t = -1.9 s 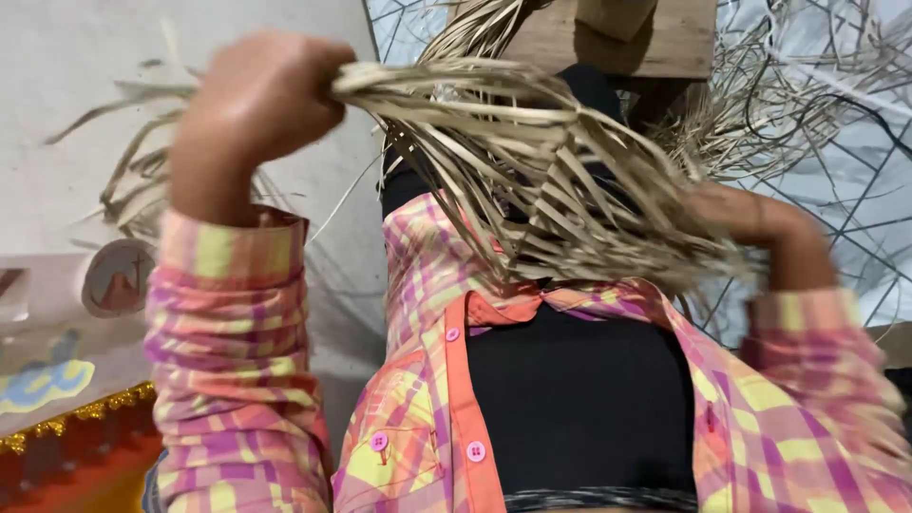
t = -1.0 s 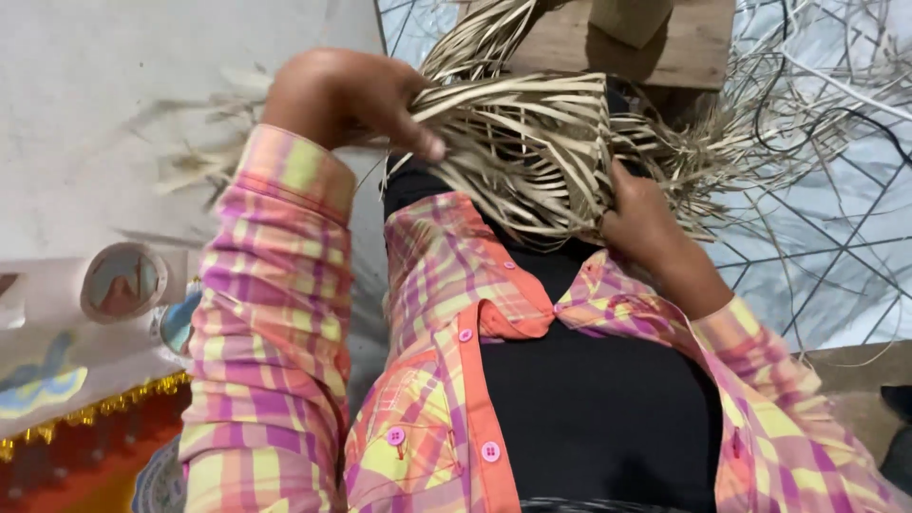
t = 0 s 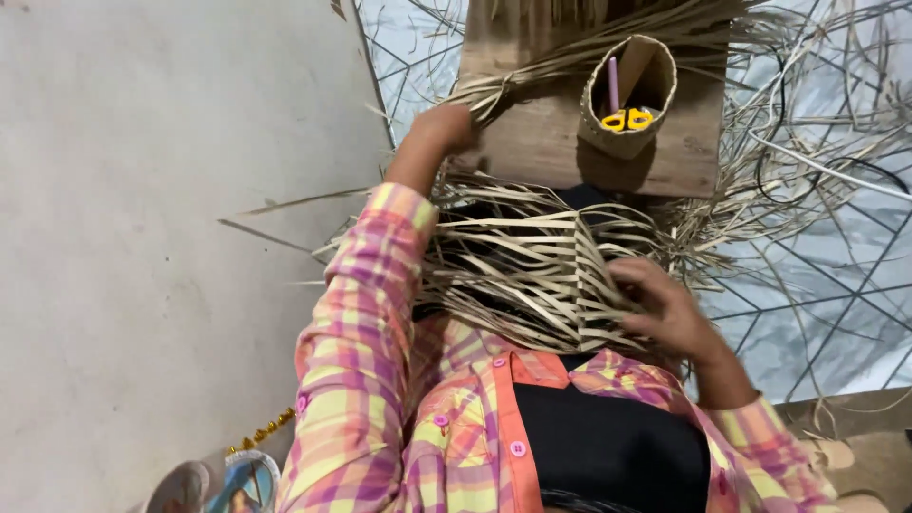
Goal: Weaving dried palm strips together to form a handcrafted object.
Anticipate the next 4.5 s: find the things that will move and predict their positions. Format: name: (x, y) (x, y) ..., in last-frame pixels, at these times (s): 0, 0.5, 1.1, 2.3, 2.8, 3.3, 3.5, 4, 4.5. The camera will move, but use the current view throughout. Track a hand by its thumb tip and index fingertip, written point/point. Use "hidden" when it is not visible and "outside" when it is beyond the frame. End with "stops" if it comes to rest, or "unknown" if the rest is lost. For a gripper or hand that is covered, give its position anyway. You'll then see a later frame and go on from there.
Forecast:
tied bundle of dried palm strips: (502, 88) (515, 97) (526, 88) (539, 99) (541, 85) (542, 84) (537, 88) (537, 92) (530, 93)
left hand: (473, 138)/(468, 134) (495, 121)/(496, 98) (505, 127)/(517, 99) (522, 132)/(508, 118) (514, 135)/(521, 109) (533, 97)/(529, 106) (496, 81)/(501, 89) (507, 125)/(508, 104) (469, 136)/(483, 133)
right hand: (612, 328)/(601, 272) (580, 197)/(564, 193) (547, 118)/(548, 100) (533, 114)/(536, 119) (522, 59)/(523, 52) (538, 95)/(540, 88) (557, 95)/(565, 95) (571, 104)/(568, 105) (529, 142)/(543, 133)

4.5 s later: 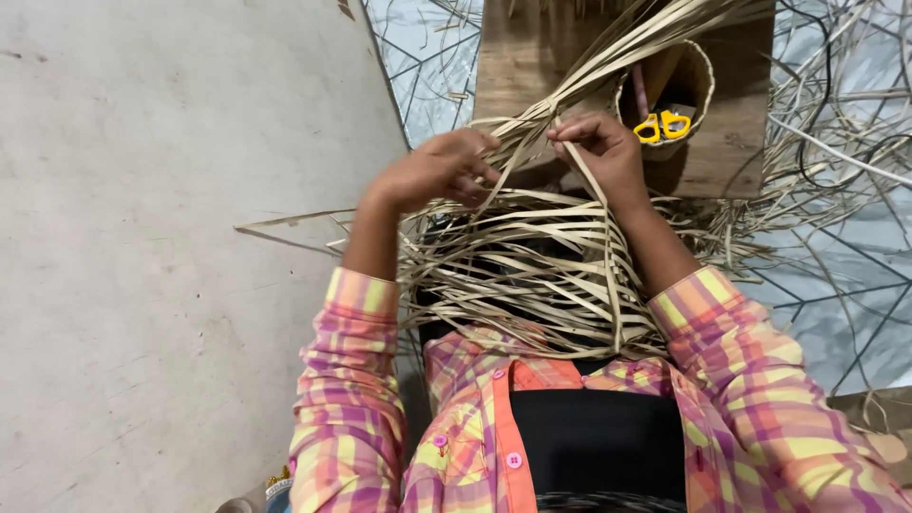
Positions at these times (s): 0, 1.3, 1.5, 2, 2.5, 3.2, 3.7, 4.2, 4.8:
partly woven palm strip panel: (596, 274) (569, 276) (568, 276) (581, 282) stops
tied bundle of dried palm strips: (550, 108) (524, 121) (525, 116) (522, 127) (518, 125) (525, 137) (522, 147) (524, 148) (516, 142)
left hand: (483, 148)/(497, 140) (510, 126)/(507, 124) (546, 119)/(534, 96) (525, 106)/(523, 120) (521, 91)/(528, 100) (528, 100)/(526, 119) (528, 108)/(529, 128) (526, 113)/(533, 131) (511, 131)/(523, 112)
right hand: (549, 149)/(564, 138) (519, 181)/(516, 176) (518, 189)/(513, 181) (554, 149)/(571, 102) (554, 153)/(562, 111) (553, 143)/(549, 127) (546, 153)/(545, 144) (541, 156)/(545, 145) (554, 137)/(547, 137)

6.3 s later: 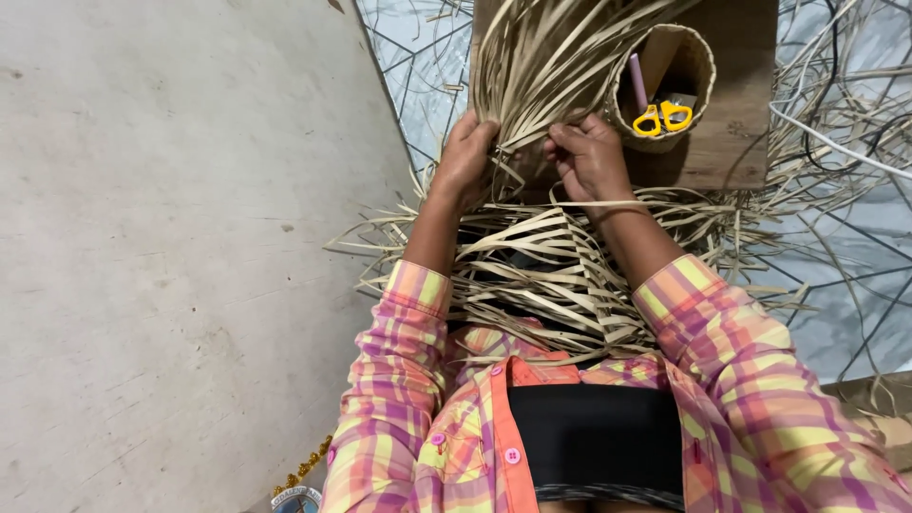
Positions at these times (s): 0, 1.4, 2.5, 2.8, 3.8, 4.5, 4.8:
tied bundle of dried palm strips: (509, 140) (506, 147) (514, 142) (535, 123) (529, 130) (513, 137) (547, 97)
left hand: (495, 127)/(506, 119) (496, 143)/(493, 132) (496, 140)/(497, 145) (517, 163)/(524, 156) (509, 159)/(512, 151) (471, 135)/(461, 98) (499, 151)/(498, 125)
right hand: (553, 127)/(562, 118) (501, 187)/(497, 183) (509, 185)/(503, 175) (517, 124)/(511, 125) (518, 148)/(525, 142) (534, 150)/(542, 146) (530, 130)/(495, 77)

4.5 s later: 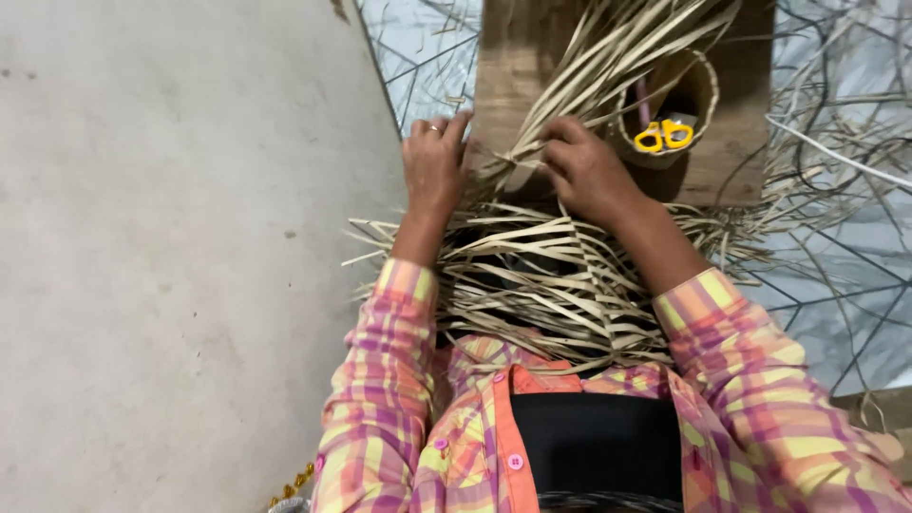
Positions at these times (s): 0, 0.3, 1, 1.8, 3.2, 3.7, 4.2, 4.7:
partly woven palm strip panel: (587, 285) (587, 285) (587, 285) (587, 285) (509, 250) (498, 264) (531, 290) (562, 294)
tied bundle of dried palm strips: (520, 154) (556, 116) (577, 30) hidden hidden hidden (552, 102) (552, 102)
left hand: (480, 150)/(472, 115) (506, 167)/(507, 142) (449, 168)/(409, 94) (532, 335)/(526, 296) (483, 268)/(477, 240) (491, 269)/(487, 266) (553, 290)/(549, 282) (548, 272)/(549, 266)
right hand: (540, 167)/(548, 163) (538, 147)/(507, 96) (703, 63)/(734, 50) (632, 355)/(640, 236) (522, 306)/(537, 284) (524, 296)/(528, 275) (543, 290)/(552, 278) (553, 291)/(559, 279)

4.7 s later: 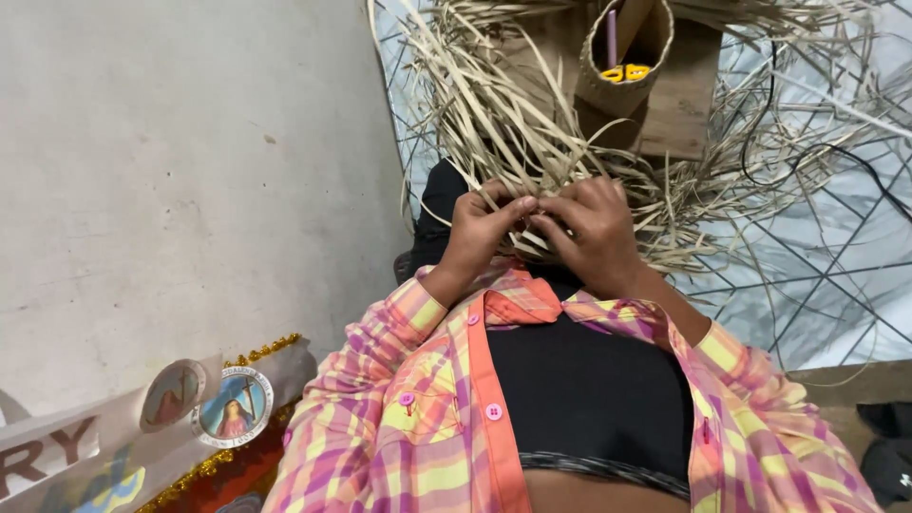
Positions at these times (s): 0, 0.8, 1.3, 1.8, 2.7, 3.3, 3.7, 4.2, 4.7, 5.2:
partly woven palm strip panel: (549, 178) (568, 184) (558, 171) (567, 174) (549, 157) (527, 163) (539, 165) (540, 161) (528, 150) (517, 164)
left hand: (530, 198)/(531, 196) (522, 194)/(535, 187) (526, 185)/(524, 179) (412, 161)/(419, 166) (424, 133)/(411, 118) (507, 222)/(506, 213) (519, 227)/(520, 210) (517, 212)/(513, 221) (507, 198)/(516, 195) (497, 194)/(499, 193)
right hand: (533, 214)/(541, 203) (535, 216)/(555, 223) (545, 218)/(554, 218) (597, 183)/(601, 182) (550, 225)/(550, 207) (606, 128)/(614, 126) (625, 94)/(627, 102) (660, 86)/(644, 85) (602, 132)/(594, 117) (559, 193)/(557, 188)

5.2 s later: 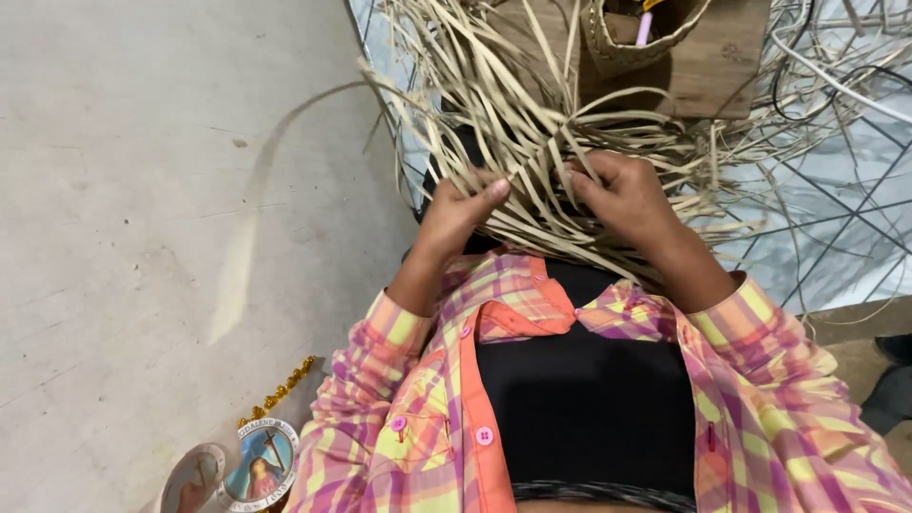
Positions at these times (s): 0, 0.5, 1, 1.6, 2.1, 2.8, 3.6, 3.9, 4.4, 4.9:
partly woven palm strip panel: (530, 164) (541, 168) (549, 169) (540, 155) (536, 171) (545, 162) (540, 149) (539, 163) (518, 159) (513, 159)
left hand: (504, 188)/(506, 183) (520, 191)/(515, 178) (531, 198)/(522, 189) (520, 182)/(536, 148) (442, 107)/(439, 107) (504, 208)/(496, 192) (527, 172)/(515, 201) (503, 183)/(504, 200) (454, 211)/(479, 171) (480, 163)/(484, 155)
right hand: (576, 180)/(573, 173) (550, 208)/(556, 191) (568, 133)/(571, 127) (533, 171)/(542, 169) (544, 172)/(550, 168) (577, 160)/(586, 152) (528, 211)/(517, 205) (524, 196)/(530, 203) (539, 176)/(533, 165) (514, 187)/(535, 169)

